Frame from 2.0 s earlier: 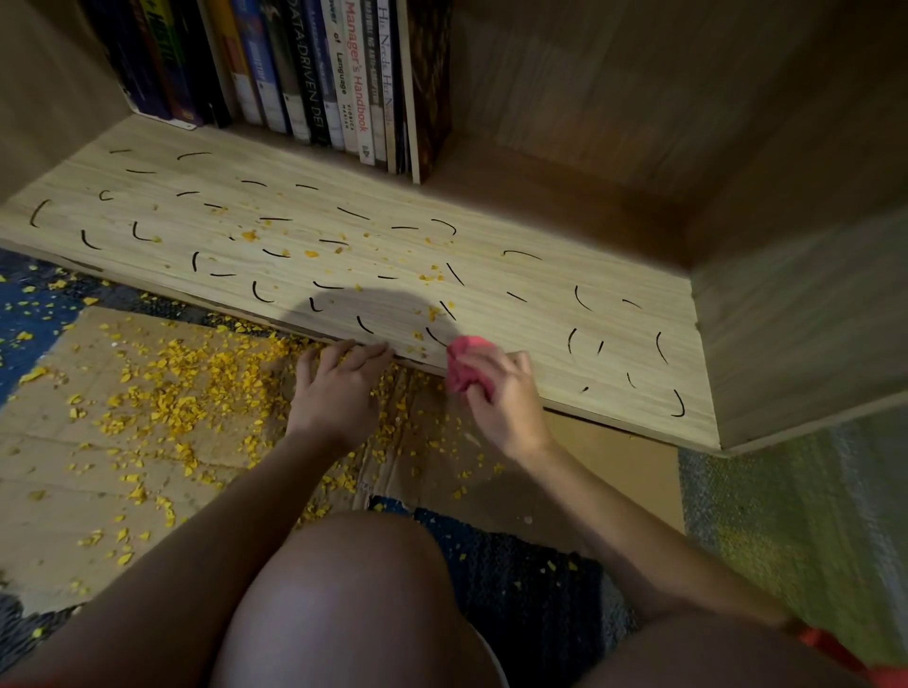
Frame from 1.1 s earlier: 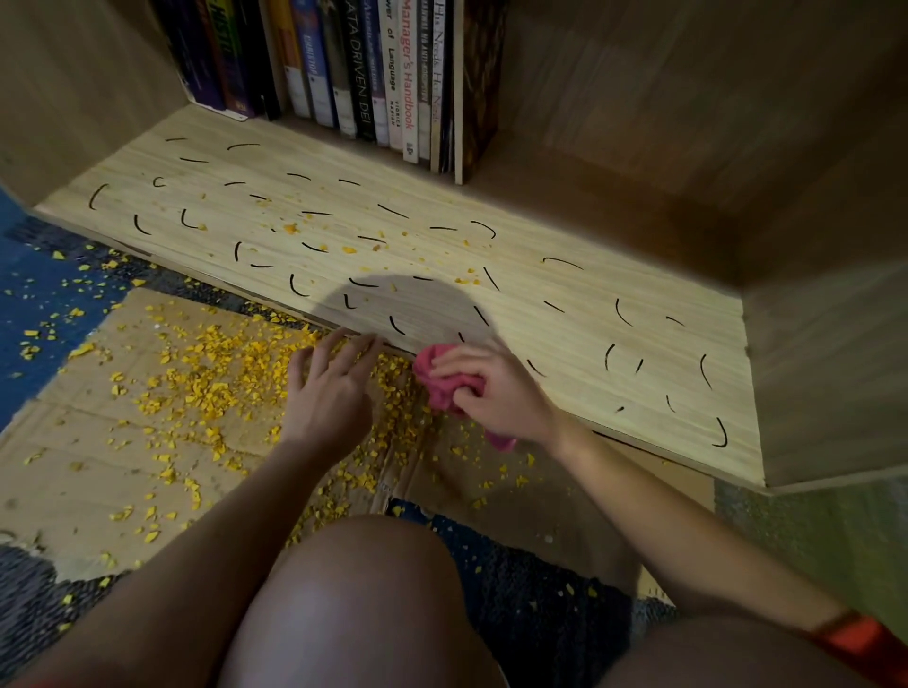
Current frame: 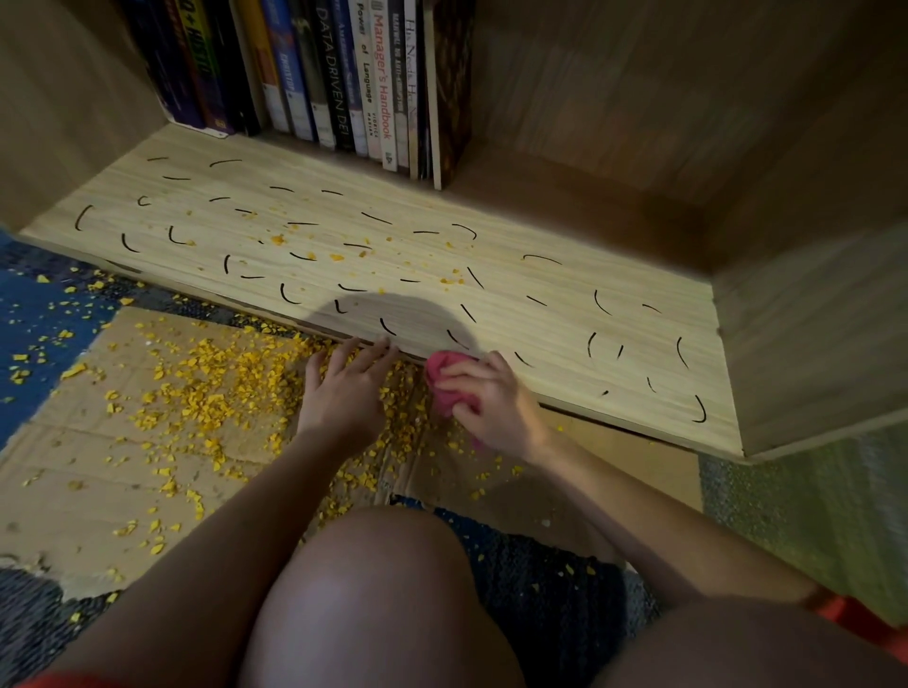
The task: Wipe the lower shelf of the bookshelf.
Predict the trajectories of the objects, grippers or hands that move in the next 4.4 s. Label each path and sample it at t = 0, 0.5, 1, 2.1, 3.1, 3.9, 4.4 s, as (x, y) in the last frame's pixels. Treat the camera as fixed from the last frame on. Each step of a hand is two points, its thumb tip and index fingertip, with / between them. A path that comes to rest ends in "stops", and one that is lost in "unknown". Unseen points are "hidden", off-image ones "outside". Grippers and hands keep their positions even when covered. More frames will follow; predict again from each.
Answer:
pink cloth: (450, 384) (477, 350) (513, 309) (458, 292) (422, 388) (436, 379) (407, 335)
left hand: (375, 390)/(394, 326) (417, 322)/(431, 296) (439, 311)/(439, 295) (410, 299)/(431, 285) (371, 346)/(384, 337) (363, 374)/(383, 323) (349, 358)/(355, 311)
right hand: (450, 395)/(437, 383) (470, 323)/(455, 306) (524, 266)/(512, 249) (460, 277)/(430, 266) (434, 388)/(407, 362) (443, 378)/(421, 348) (408, 320)/(390, 293)

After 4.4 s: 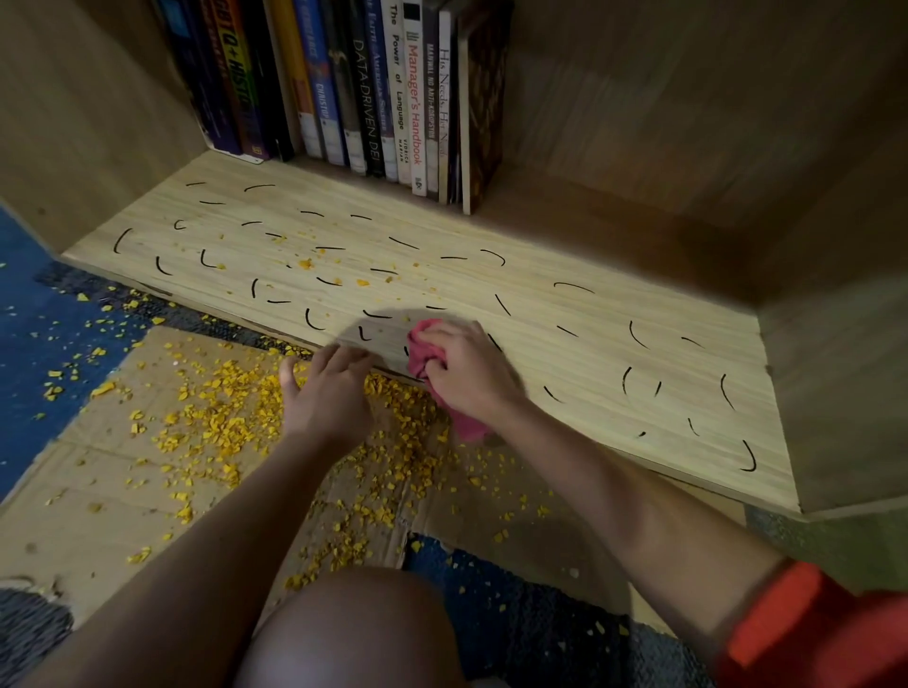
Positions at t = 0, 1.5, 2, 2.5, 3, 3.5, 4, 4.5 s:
pink cloth: (431, 366) (500, 338) (547, 299) (523, 268) (484, 258) (444, 319) (431, 363) (432, 372)
left hand: (370, 388)/(379, 339) (448, 301)/(452, 279) (477, 277)/(477, 264) (479, 272)/(481, 273) (470, 273)/(476, 270) (377, 302)/(388, 301) (377, 358)/(392, 341) (363, 354)/(379, 355)
right hand: (433, 351)/(415, 322) (506, 295)/(490, 271) (555, 256)/(545, 240) (513, 230)/(516, 217) (472, 236)/(459, 221) (440, 308)/(416, 297) (425, 341)/(403, 324) (428, 351)/(409, 327)

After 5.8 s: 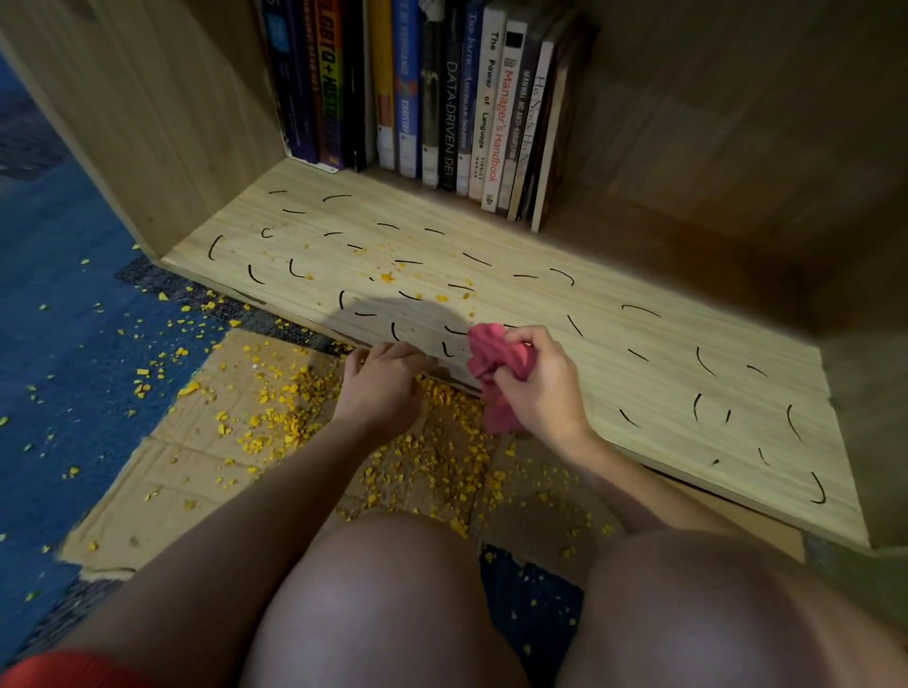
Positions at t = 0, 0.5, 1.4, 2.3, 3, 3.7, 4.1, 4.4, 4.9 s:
pink cloth: (495, 369) (493, 387) (458, 302) (454, 335) (463, 363) (524, 381) (455, 389) (439, 419) (411, 354)
left hand: (418, 374)/(442, 350) (502, 356)/(485, 336) (447, 305)/(464, 281) (444, 324)/(478, 314) (448, 359)/(483, 352) (503, 382)/(541, 361) (436, 398)/(464, 368) (426, 423)/(449, 400) (392, 358)/(418, 322)
right hand: (501, 367)/(502, 337) (547, 366)/(523, 344) (486, 362)/(498, 305) (531, 342)/(523, 302) (557, 391)/(541, 367) (554, 415)/(555, 370) (532, 407)/(529, 353) (500, 403)/(501, 354) (484, 380)/(491, 330)

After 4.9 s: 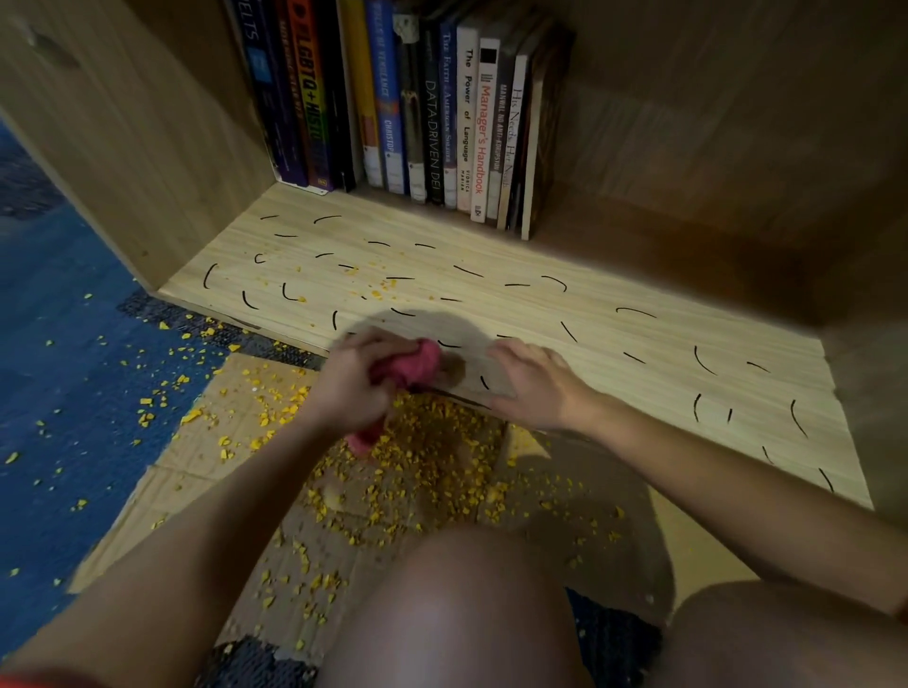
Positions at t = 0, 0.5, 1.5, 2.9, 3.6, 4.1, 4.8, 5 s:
pink cloth: (404, 372) (349, 282) (373, 344) (424, 348) (423, 279) (428, 314) (387, 353) (312, 375)
left hand: (385, 376)/(409, 339) (335, 275)/(349, 243) (349, 336)/(394, 331) (390, 291)/(400, 294) (301, 290)/(319, 286) (280, 327)/(295, 312) (274, 350)/(308, 312) (262, 353)/(308, 314)
right hand: (478, 393)/(484, 342) (408, 337)/(455, 276) (445, 368)/(462, 301) (429, 338)/(419, 301) (409, 287)/(439, 279) (427, 318)/(463, 293) (378, 358)/(405, 337) (313, 386)/(323, 355)

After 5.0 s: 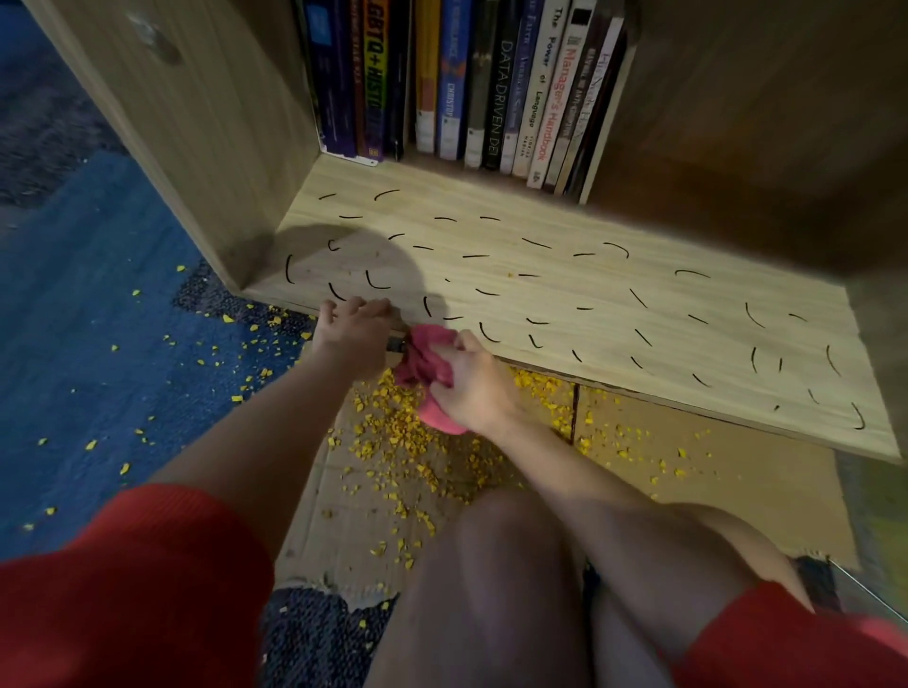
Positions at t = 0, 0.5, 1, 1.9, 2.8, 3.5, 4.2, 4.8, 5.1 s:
pink cloth: (427, 366) (435, 384) (451, 321) (528, 259) (492, 276) (445, 303) (407, 343) (429, 342) (431, 332)
left hand: (371, 348)/(401, 303) (366, 346)/(396, 296) (375, 348)/(396, 301) (433, 294)/(420, 260) (420, 277)/(424, 263) (354, 319)/(356, 292) (355, 336)/(361, 300) (355, 341)/(361, 301) (347, 321)/(371, 294)
right hand: (434, 377)/(431, 345) (440, 377)/(436, 350) (463, 335)/(464, 299) (537, 253)/(548, 236) (507, 268)/(491, 242) (456, 313)/(447, 277) (430, 339)/(405, 315) (441, 364)/(427, 328) (436, 344)/(430, 307)

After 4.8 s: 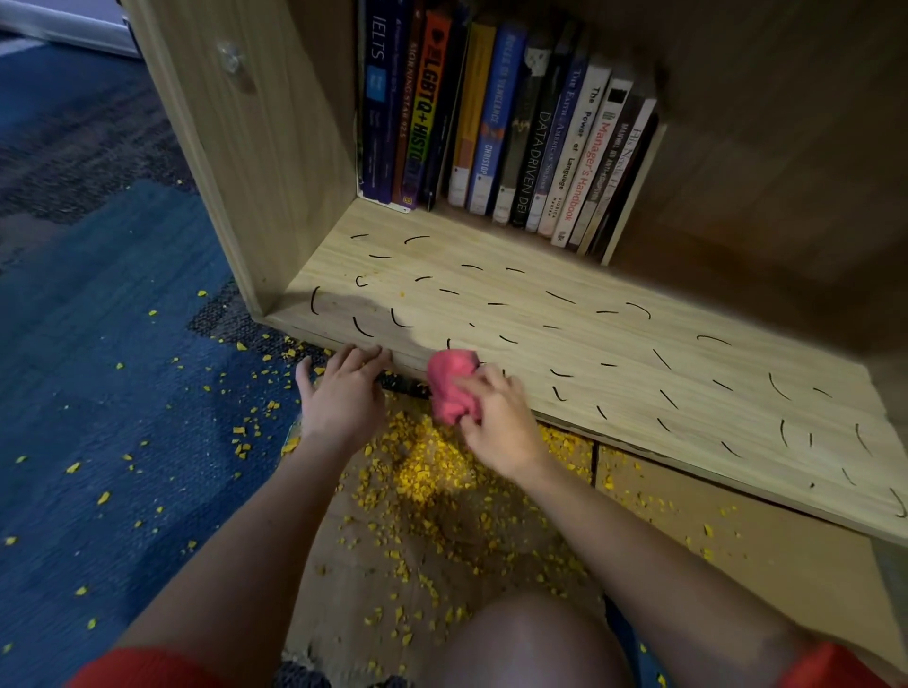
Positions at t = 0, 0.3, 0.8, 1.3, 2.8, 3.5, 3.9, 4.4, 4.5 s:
pink cloth: (451, 384) (454, 374) (495, 324) (496, 272) (430, 267) (444, 286) (407, 292) (396, 271) (403, 237)
left hand: (374, 377)/(385, 337) (369, 355)/(395, 331) (428, 315)/(421, 292) (426, 319)/(425, 307) (432, 324)/(431, 302) (350, 281)/(337, 272) (350, 266)/(350, 240) (341, 271)/(345, 257) (342, 271)/(345, 259)
right hand: (462, 408)/(450, 369) (459, 387)/(455, 349) (507, 307)/(512, 277) (507, 261)/(506, 237) (453, 269)/(424, 253) (457, 288)/(437, 262) (420, 293)/(392, 277) (410, 258)/(383, 252) (417, 229)/(394, 219)

